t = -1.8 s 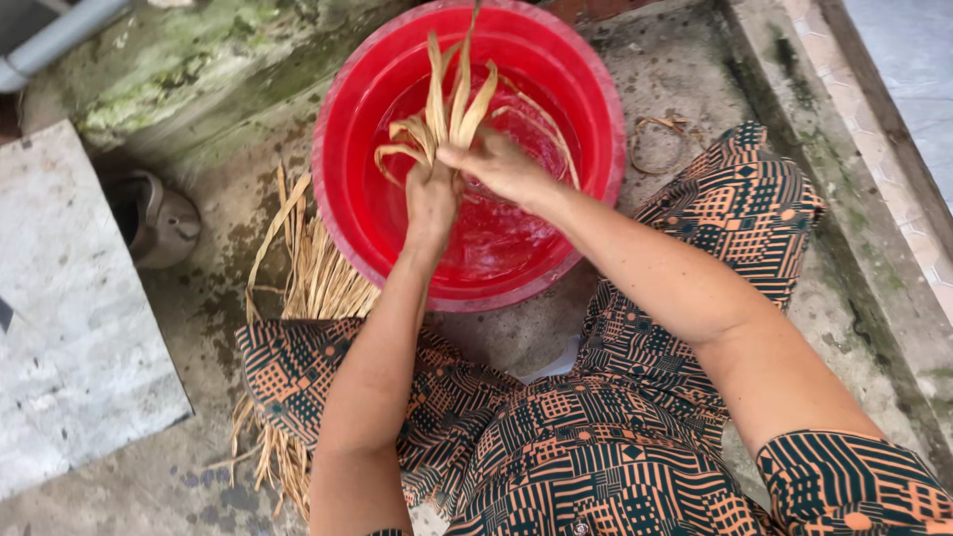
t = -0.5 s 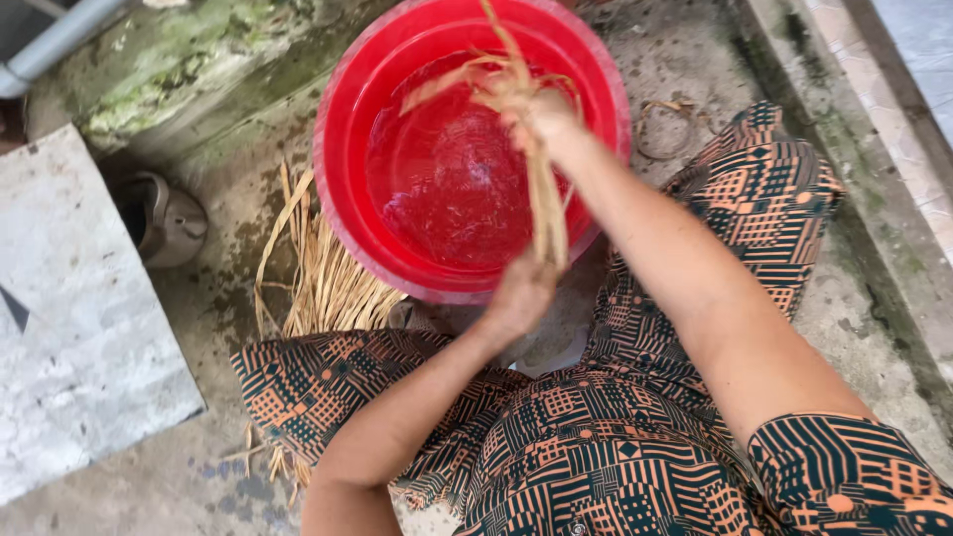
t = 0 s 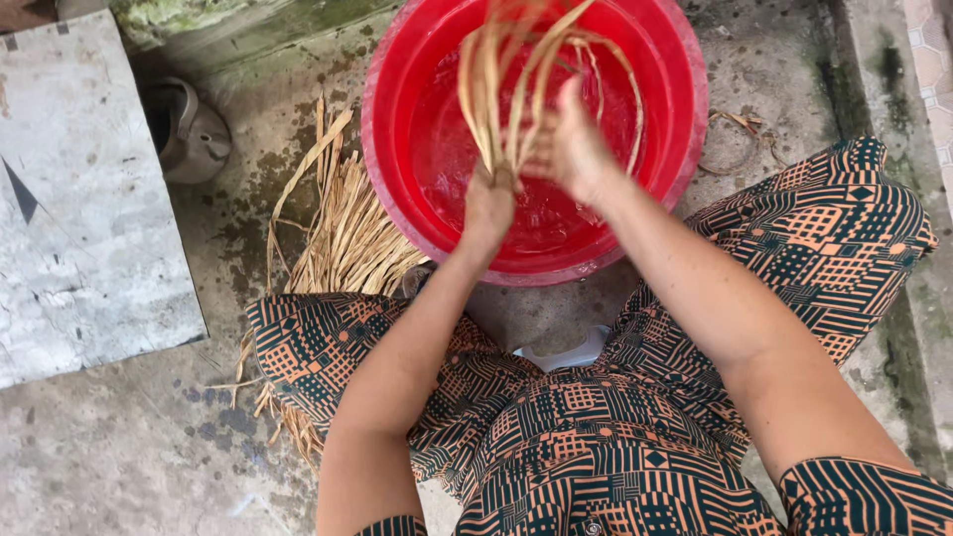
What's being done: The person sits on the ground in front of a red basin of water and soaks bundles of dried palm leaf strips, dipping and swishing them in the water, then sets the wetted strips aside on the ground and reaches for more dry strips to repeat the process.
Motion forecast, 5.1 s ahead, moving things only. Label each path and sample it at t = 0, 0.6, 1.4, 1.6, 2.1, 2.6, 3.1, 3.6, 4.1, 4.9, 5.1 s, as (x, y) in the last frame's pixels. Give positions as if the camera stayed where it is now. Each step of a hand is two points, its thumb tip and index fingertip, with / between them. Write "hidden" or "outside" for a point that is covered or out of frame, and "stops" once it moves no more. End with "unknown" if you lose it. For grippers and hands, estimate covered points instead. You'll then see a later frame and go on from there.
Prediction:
bundle of dried palm leaf strips: (503, 74) (574, 103) (537, 105) (510, 103) (481, 131) (582, 34) (535, 58) (488, 77) (607, 61) (479, 96) (524, 89)
left hand: (509, 164)/(517, 164) (543, 212)/(539, 203) (512, 196)/(508, 206) (506, 173)/(514, 192) (448, 66)/(449, 53) (503, 83)/(507, 95) (512, 63)/(530, 62) (277, 26)/(292, 11) (478, 65)/(483, 90) (369, 34)/(384, 30) (311, 40)/(333, 42)
right hand: (577, 81)/(516, 121) (623, 138)/(628, 139) (522, 201)/(530, 201) (496, 201)/(502, 217) (569, 179)/(576, 175) (618, 84)/(603, 88) (538, 93)/(563, 60) (517, 118)/(511, 86) (597, 97)/(590, 88) (550, 177)/(534, 142) (627, 150)/(608, 132)

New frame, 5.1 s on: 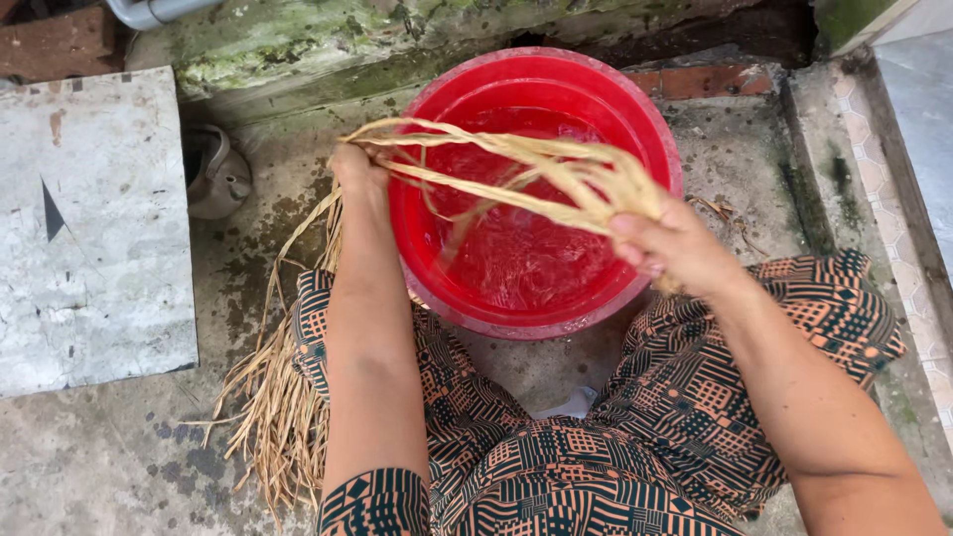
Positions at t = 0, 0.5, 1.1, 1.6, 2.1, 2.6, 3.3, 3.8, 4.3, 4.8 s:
bundle of dried palm leaf strips: (529, 167) (586, 150) (549, 182) (613, 150) (538, 156) (571, 162) (467, 219) (500, 176) (512, 185) (503, 170)
left hand: (349, 113)/(368, 116) (552, 143)/(563, 162) (419, 111)/(437, 111) (434, 127)/(412, 124) (515, 130)/(533, 133) (398, 153)/(423, 163) (419, 154)/(434, 152) (473, 194)/(469, 199) (511, 272)/(491, 281) (517, 215)/(524, 216)
right hand: (615, 222)/(599, 207) (586, 180)/(578, 173) (560, 220)/(559, 213) (663, 180)/(657, 173) (548, 216)/(537, 195) (629, 201)/(623, 213) (528, 288)/(524, 284) (591, 207)/(592, 205) (523, 277)/(525, 271) (511, 280)/(518, 282)

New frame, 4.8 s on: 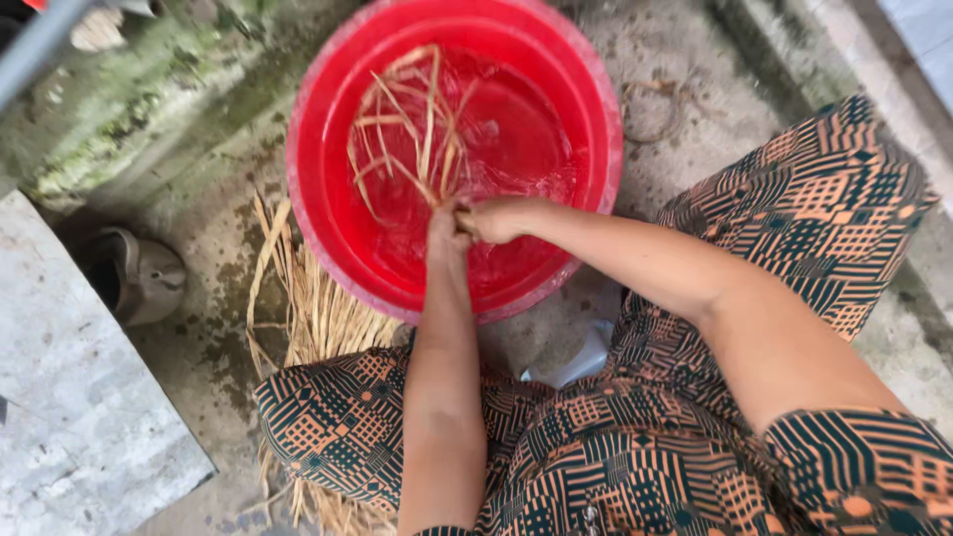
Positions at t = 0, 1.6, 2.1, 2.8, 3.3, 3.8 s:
bundle of dried palm leaf strips: (417, 131) hidden hidden (711, 66) (687, 94) (663, 66)
left hand: (452, 171)/(461, 169) (228, 165)/(245, 156) (242, 175)/(253, 164) (258, 176)/(266, 164) (272, 173)/(280, 159) (276, 179)/(283, 163)

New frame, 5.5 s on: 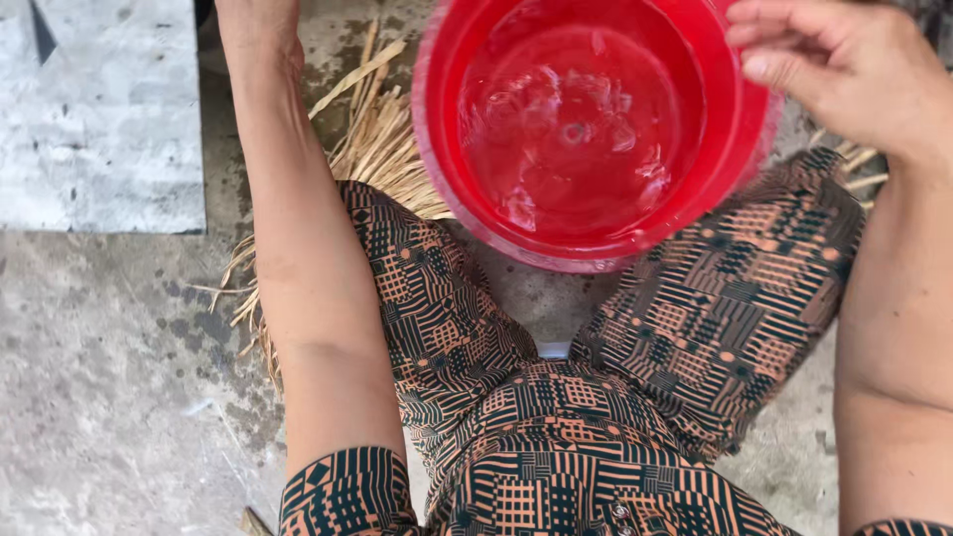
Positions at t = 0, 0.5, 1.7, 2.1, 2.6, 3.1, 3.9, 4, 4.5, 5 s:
bundle of dried palm leaf strips: hidden hidden hidden (383, 190) (270, 135) (410, 33) (614, 10) (576, 56) (530, 77) (524, 58)
left hand: outside (318, 136)/(311, 141) (389, 141)/(347, 117) (394, 178)/(372, 182) (294, 126)/(278, 120) (445, 80)/(423, 10) (507, 35)/outside (513, 70)/outside (521, 136)/(533, 83) (515, 166)/(511, 135)
right hand: (759, 69)/(742, 32) (736, 159)/(716, 126) (831, 189)/(819, 160) (818, 184)/(805, 154) (804, 167)/(789, 132) (602, 182)/(588, 112) (624, 111)/(649, 76) (610, 150)/(662, 113) (519, 176)/(534, 146) (559, 198)/(561, 183)

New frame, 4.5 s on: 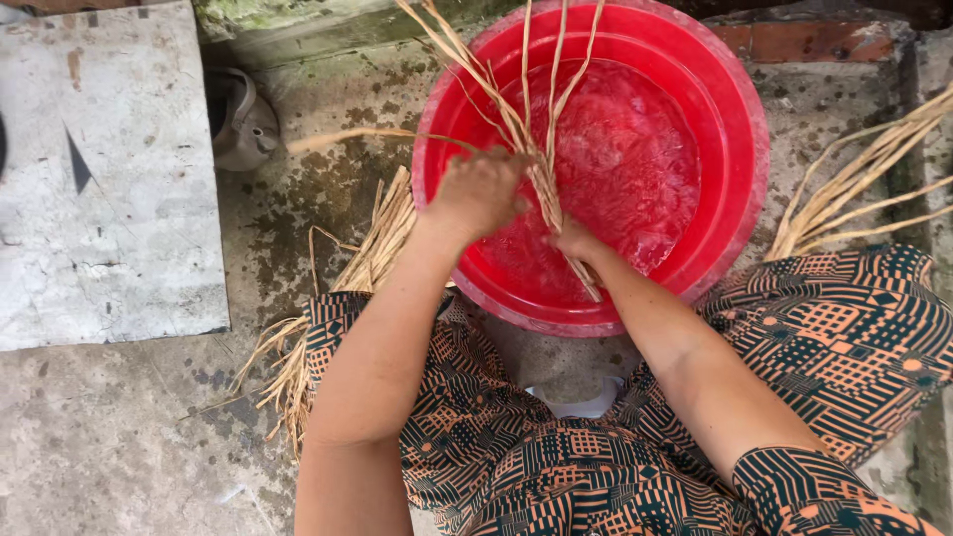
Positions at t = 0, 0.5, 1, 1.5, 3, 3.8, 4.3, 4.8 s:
bundle of dried palm leaf strips: (524, 141) (516, 124) (527, 120) (570, 118) (645, 154) (674, 195) (603, 156) (657, 222)
left hand: (523, 209)/(528, 160) (521, 232)/(513, 202) (543, 139)/(548, 173) (597, 125)/(613, 126) (660, 223)/(644, 200) (645, 248)/(629, 242) (596, 200)/(604, 188) (625, 263)/(627, 264)
right hand: (525, 234)/(536, 202) (567, 249)/(567, 233) (521, 186)/(519, 191) (632, 123)/(600, 121) (627, 131)/(625, 143) (709, 113)/(683, 120) (588, 155)/(575, 156) (782, 132)/(744, 130)

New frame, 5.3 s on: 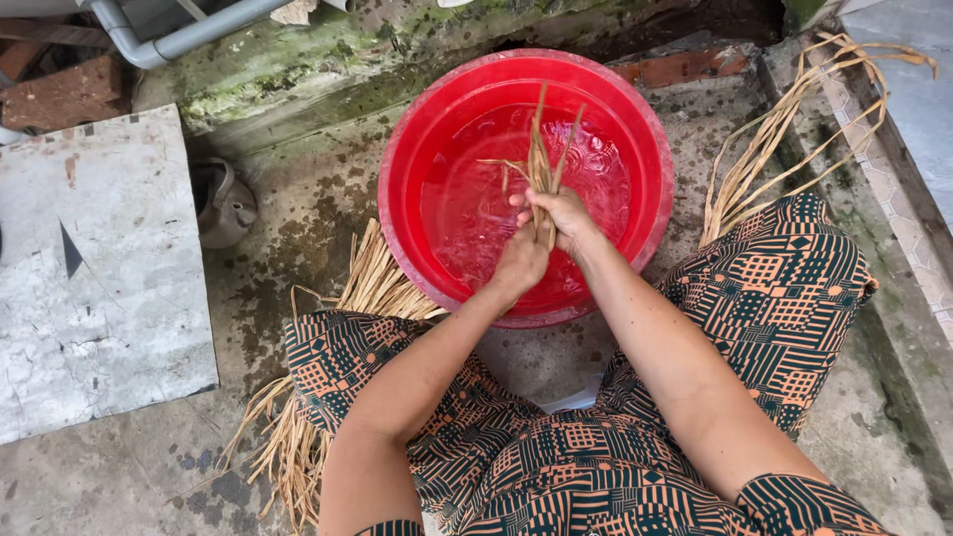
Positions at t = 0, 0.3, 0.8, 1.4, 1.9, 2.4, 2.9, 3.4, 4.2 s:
bundle of dried palm leaf strips: (539, 194) (593, 235) (440, 132) (559, 143) (583, 139) (554, 145) (542, 137) (490, 154) (498, 141)
left hand: (547, 218)/(546, 221) (582, 254)/(579, 274) (422, 117)/(448, 107) (562, 229)/(546, 197) (549, 216)/(559, 218) (561, 226)/(556, 264) (541, 241)/(544, 230) (514, 216)/(524, 217) (516, 207)/(513, 209)
right hand: (527, 184)/(522, 182) (634, 144)/(614, 146) (470, 265)/(473, 259) (540, 176)/(537, 175) (586, 150)/(556, 156) (538, 183)/(533, 181) (619, 136)/(557, 152) (528, 191)/(520, 184) (522, 181)/(525, 187)

